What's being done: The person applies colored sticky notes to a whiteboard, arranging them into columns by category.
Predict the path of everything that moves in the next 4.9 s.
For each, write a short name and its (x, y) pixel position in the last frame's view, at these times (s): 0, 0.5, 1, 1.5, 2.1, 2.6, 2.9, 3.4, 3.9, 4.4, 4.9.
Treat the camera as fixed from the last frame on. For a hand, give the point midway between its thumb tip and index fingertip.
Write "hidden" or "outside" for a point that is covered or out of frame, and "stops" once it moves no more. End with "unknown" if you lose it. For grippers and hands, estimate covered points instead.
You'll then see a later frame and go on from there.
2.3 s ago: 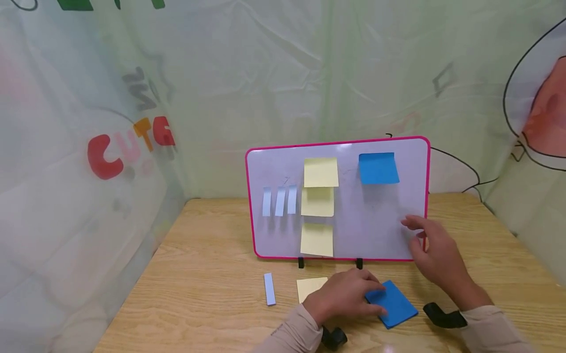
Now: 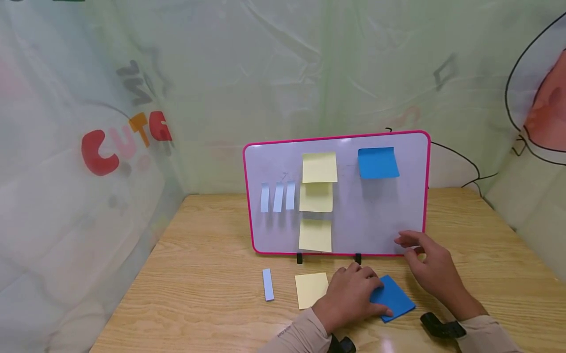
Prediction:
blue sticky note: (390, 298) (390, 298) (390, 296) (383, 297) (386, 287) (384, 277) (382, 273) (380, 272) (382, 275) (381, 274) (377, 275)
left hand: (400, 299) (399, 297) (399, 300) (390, 291) (393, 289) (387, 276) (385, 273) (388, 269) (393, 269) (389, 274) (385, 269)
right hand: (414, 240) (414, 241) (413, 241) (413, 242) (412, 246) (410, 256) (412, 266) (403, 276) stops

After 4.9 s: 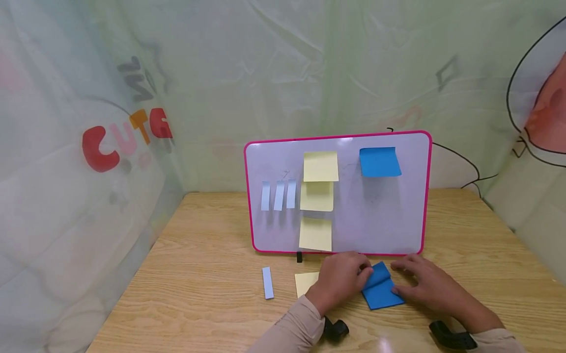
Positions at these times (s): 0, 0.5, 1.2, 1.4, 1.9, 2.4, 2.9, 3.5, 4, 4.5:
blue sticky note: (377, 275) (370, 271) (369, 266) (369, 264) (367, 266) (367, 270) (363, 267) (361, 262) (360, 258) (358, 254)
left hand: (384, 268) (376, 260) (372, 254) (371, 253) (370, 255) (374, 264) (367, 260) (366, 255) (367, 253) (365, 249)

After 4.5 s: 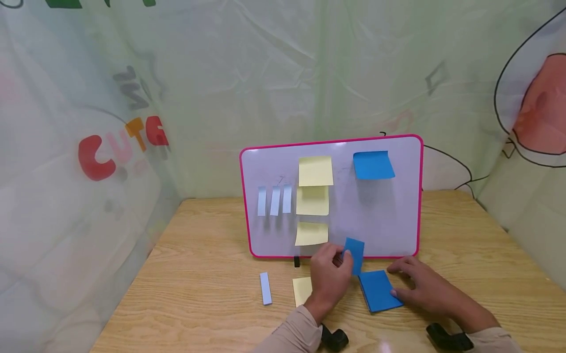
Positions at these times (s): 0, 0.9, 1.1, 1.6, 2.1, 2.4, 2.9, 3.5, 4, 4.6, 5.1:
blue sticky note: (355, 256) (357, 241) (360, 236) (361, 231) (365, 220) (366, 216) (373, 208) stops
left hand: (361, 252) (364, 242) (365, 241) (371, 234) (376, 226) (378, 224) (387, 214) (393, 210) (392, 211) stops
right hand: (400, 282) (401, 284) (401, 283) (401, 283) (401, 284) (402, 284) (402, 284) (410, 266) (425, 229) (411, 213) (406, 210)

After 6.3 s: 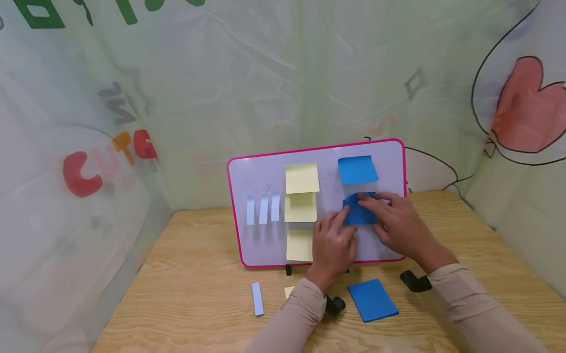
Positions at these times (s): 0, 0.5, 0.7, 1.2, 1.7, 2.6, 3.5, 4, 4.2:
left hand: (367, 228) (365, 231) (365, 232) (366, 232) (367, 234) (372, 255) (377, 296) (378, 301) (379, 302)
right hand: (379, 212) (368, 212) (365, 211) (378, 209) (393, 208) (395, 214) (400, 236) (397, 243) (398, 244)

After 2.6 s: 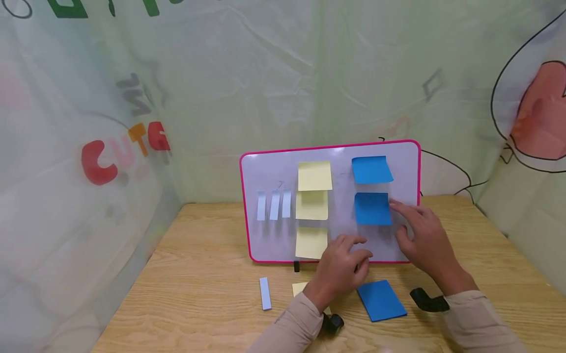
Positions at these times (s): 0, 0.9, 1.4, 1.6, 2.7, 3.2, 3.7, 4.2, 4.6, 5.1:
blue sticky note: hidden (382, 300) (382, 300) (382, 300) (382, 299) (380, 295) (375, 283) stops
left hand: (382, 256) (385, 297) (386, 302) (387, 303) (386, 298) (379, 290) (375, 284) (377, 284) (380, 290) (380, 284)
right hand: (407, 217) (411, 238) (408, 245) (408, 246) (410, 247) (411, 249) (407, 272) (394, 282) stops

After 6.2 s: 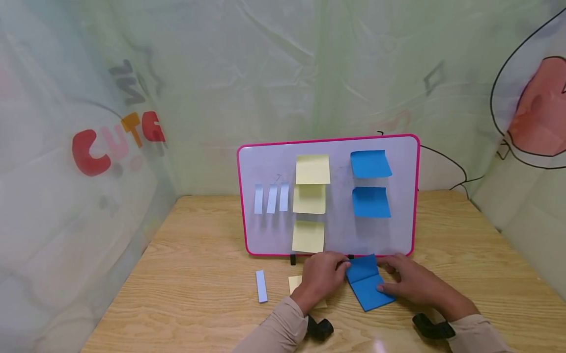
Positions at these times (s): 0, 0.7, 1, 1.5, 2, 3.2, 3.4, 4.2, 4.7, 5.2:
blue sticky note: (362, 268) (360, 265) (361, 265) (358, 264) (355, 254) (371, 239) (371, 235) stops
left hand: (362, 260) (360, 260) (359, 258) (357, 257) (355, 252) (376, 242) (376, 238) stops
right hand: (388, 274) (387, 273) (388, 274) (389, 276) (391, 278) (396, 269) (402, 257) (406, 234) (407, 233) (402, 233)

